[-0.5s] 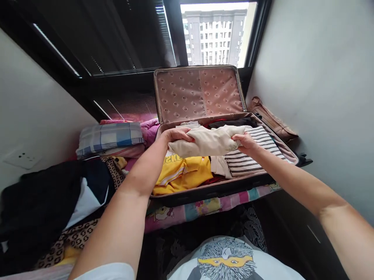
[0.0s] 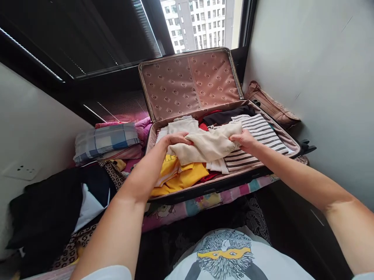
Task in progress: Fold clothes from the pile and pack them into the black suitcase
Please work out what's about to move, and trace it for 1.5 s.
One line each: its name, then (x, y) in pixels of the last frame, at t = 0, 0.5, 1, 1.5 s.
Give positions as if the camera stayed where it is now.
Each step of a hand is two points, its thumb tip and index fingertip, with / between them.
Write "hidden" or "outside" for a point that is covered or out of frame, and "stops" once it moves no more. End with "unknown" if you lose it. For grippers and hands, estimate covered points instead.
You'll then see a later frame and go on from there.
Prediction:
cream folded garment: (207, 145) (240, 149) (224, 154) (225, 155)
left hand: (194, 143)/(195, 141) (225, 151)/(224, 147) (203, 153)/(202, 147) (221, 175)/(226, 160)
right hand: (230, 140)/(229, 133) (268, 147)/(267, 140) (255, 154)/(257, 150) (237, 162)/(229, 152)

